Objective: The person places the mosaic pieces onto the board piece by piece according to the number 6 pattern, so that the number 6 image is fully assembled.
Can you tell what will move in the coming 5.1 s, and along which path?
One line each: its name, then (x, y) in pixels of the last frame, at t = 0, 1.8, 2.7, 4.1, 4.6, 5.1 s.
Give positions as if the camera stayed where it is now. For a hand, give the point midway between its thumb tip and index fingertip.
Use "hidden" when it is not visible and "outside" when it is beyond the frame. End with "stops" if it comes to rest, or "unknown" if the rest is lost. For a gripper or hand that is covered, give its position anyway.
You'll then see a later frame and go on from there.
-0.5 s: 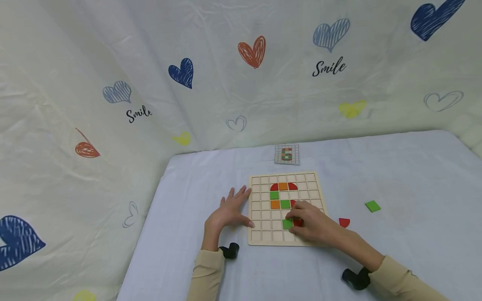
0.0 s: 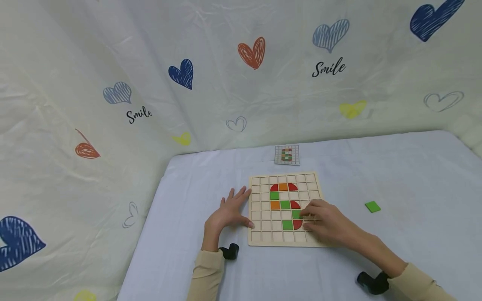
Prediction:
red quarter-circle tile: hidden (342, 222) (319, 219) (279, 222) stops
right hand: (309, 224) (345, 224) (321, 223) (282, 221) (279, 225) (279, 227)

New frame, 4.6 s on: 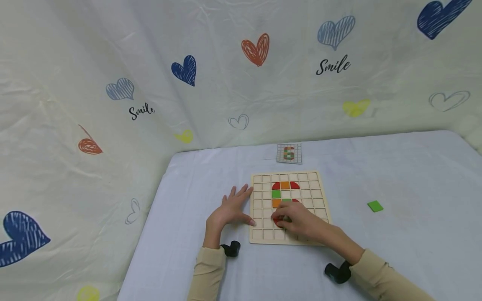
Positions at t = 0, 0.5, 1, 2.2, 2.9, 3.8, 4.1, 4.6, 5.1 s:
green square tile: (375, 206) (375, 206) (375, 206) hidden (376, 205) (373, 205) (368, 206) (354, 204) (343, 205)
right hand: (281, 224) (281, 226) (289, 222) (353, 206) (376, 206) (375, 207) (372, 207) (361, 205) (351, 207)

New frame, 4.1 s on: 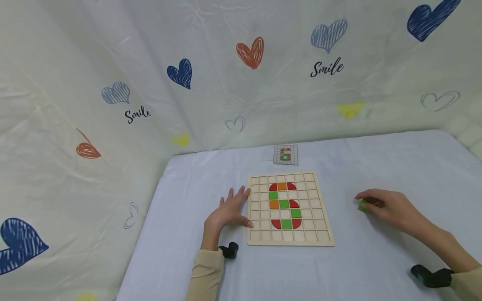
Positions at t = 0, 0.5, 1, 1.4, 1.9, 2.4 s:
green square tile: (363, 205) (349, 204) (339, 205) (326, 205) (308, 205) (290, 210)
right hand: (366, 206) (357, 205) (346, 207) (332, 207) (315, 208) (295, 211)

